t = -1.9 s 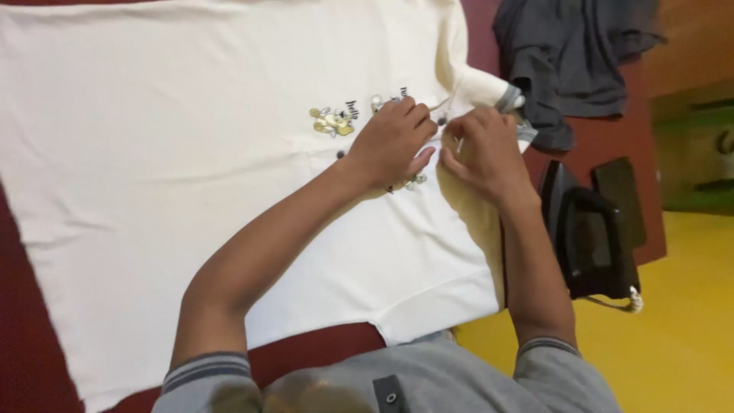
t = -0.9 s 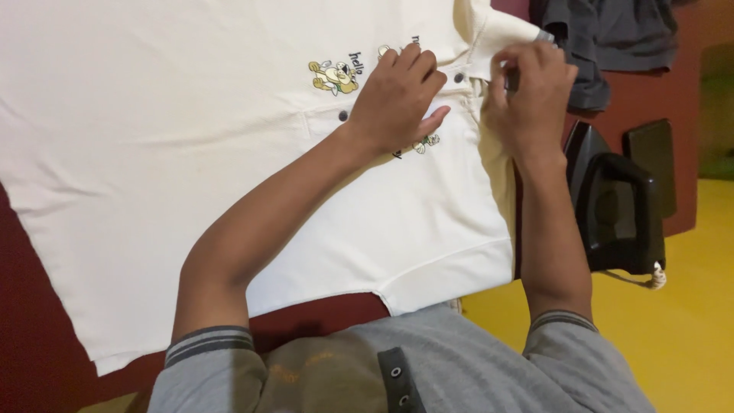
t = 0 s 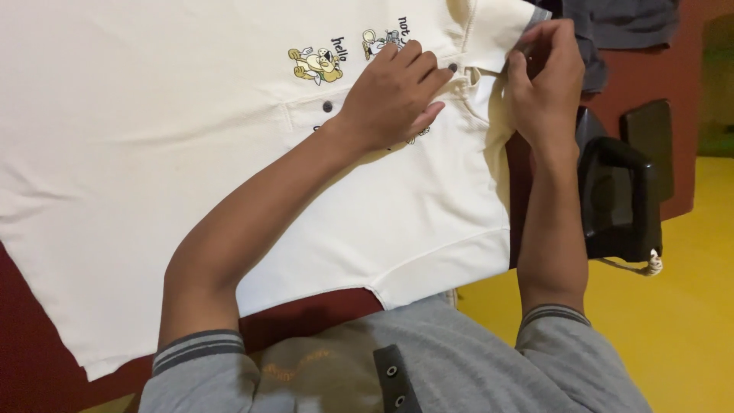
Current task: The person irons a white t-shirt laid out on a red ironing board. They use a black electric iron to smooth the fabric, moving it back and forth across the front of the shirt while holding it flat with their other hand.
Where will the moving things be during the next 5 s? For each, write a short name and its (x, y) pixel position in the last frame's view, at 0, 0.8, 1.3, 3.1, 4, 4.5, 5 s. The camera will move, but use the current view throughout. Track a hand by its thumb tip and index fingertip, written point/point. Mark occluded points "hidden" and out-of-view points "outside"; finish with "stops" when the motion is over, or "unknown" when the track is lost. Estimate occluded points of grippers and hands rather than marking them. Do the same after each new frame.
black electric iron: (617, 192) (617, 192) (617, 192) (617, 192) (617, 192) (513, 198) (396, 205)
left hand: (440, 107)/(446, 77) (438, 78)/(435, 69) (435, 80)/(425, 69) (135, 166)/(89, 144) (207, 205)/(142, 149) (310, 169)/(301, 111) (305, 166)/(304, 114)
right hand: (519, 53)/(529, 46) (520, 50)/(534, 48) (532, 51)/(543, 49) (426, 76)/(472, 11) (513, 158)/(543, 130) unknown

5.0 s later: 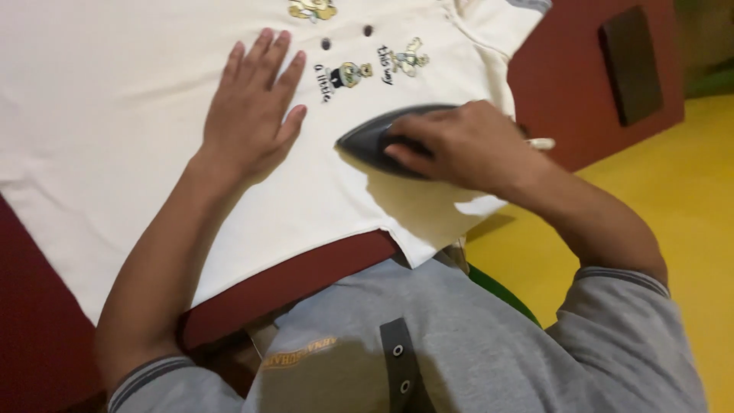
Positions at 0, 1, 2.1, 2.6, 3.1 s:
black electric iron: (401, 141) (467, 112) (511, 150) (511, 167) (426, 113)
left hand: (306, 107)/(300, 52) (284, 104)/(272, 46) (384, 217)/(386, 200) (505, 265)/(551, 222) (464, 312)/(454, 301)
right hand: (396, 148)/(403, 129) (445, 106)/(436, 75) (561, 141)/(523, 119) (592, 189)/(548, 153) (461, 66)/(443, 44)

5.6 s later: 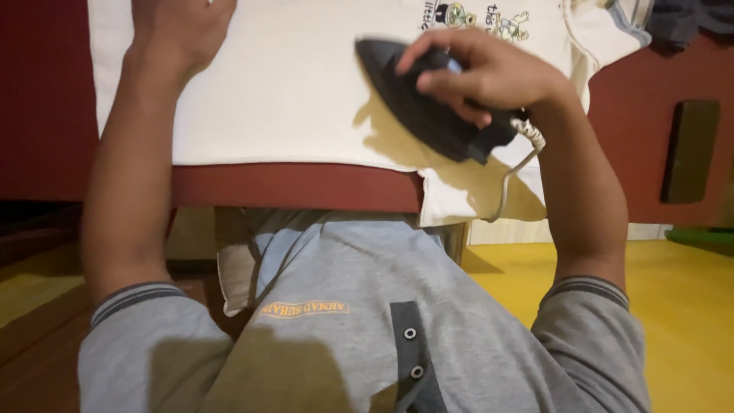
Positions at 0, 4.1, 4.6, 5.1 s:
black electric iron: (436, 101) (311, 62) (375, 98) (484, 103)
right hand: (425, 72)/(408, 60) (274, 25)/(304, 13) (358, 78)/(392, 53) (481, 83)/(512, 66)

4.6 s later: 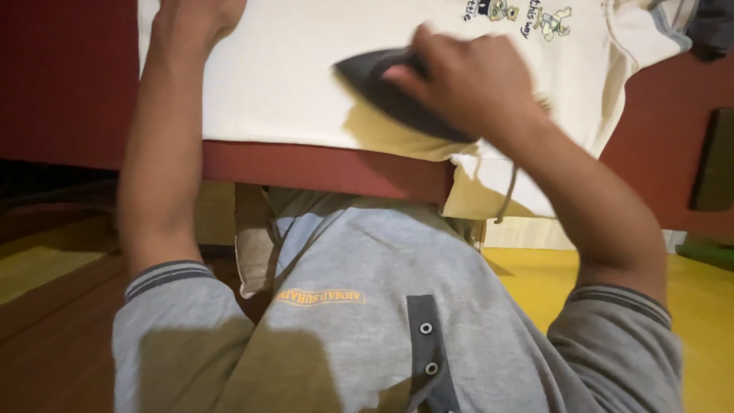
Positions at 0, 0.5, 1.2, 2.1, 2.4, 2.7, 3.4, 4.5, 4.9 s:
black electric iron: (407, 94) (517, 106) (540, 79) (524, 87) (534, 70) (505, 102) (520, 74) (509, 77) (503, 74)
right hand: (392, 72)/(428, 49) (517, 85)/(550, 70) (546, 40)/(578, 35) (514, 59)/(550, 51) (534, 17)/(569, 18) (497, 75)/(529, 60) (521, 26)/(548, 15) (503, 46)/(533, 35) (493, 38)/(524, 29)

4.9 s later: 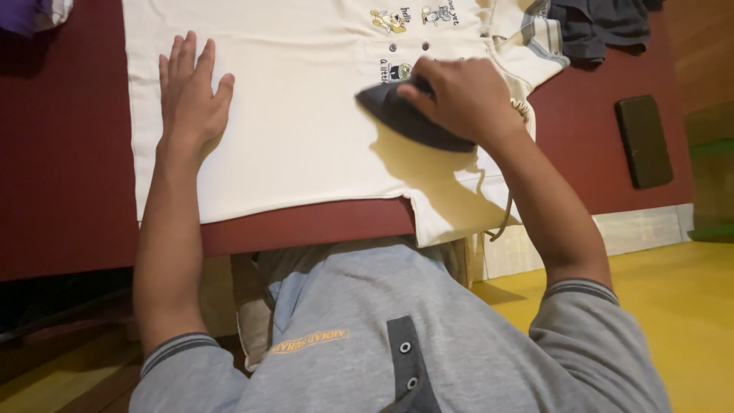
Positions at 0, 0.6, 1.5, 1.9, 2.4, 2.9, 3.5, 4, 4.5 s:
black electric iron: (417, 115) (396, 129) (367, 118) (366, 106) (349, 94) (353, 91) (354, 99) stops
left hand: (229, 75)/(207, 40) (223, 72)/(199, 36) (222, 69)/(199, 35) (229, 77)/(207, 44) (240, 76)/(225, 42) (278, 88)/(267, 49) (279, 94)/(271, 57) stops
right hand: (400, 92)/(423, 80) (379, 115)/(395, 99) (340, 106)/(353, 88) (333, 76)/(377, 83) (321, 53)/(362, 61) (323, 44)/(365, 49) (328, 64)/(364, 65) (324, 70)/(362, 68) (323, 70)/(360, 66)

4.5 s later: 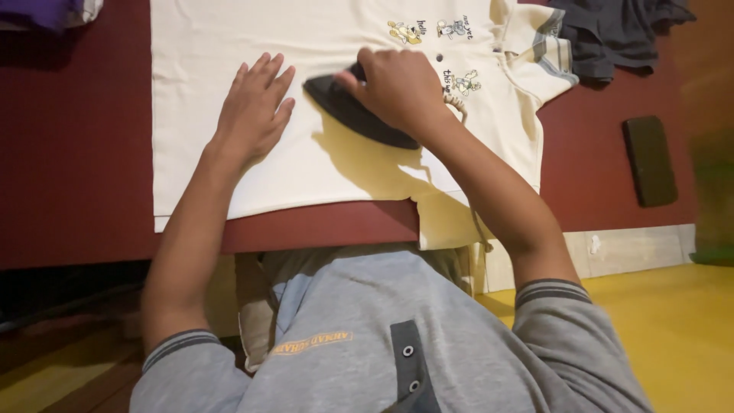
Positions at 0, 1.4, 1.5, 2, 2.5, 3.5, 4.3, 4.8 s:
black electric iron: (361, 108) (373, 146) (377, 129) (381, 156) (388, 151) (453, 152) (418, 127) (380, 134)
right hand: (338, 80)/(373, 78) (351, 165)/(374, 142) (350, 145)/(380, 129) (355, 185)/(376, 167) (365, 175)/(389, 165) (444, 151)/(470, 146) (405, 135)/(432, 127) (353, 157)/(380, 146)

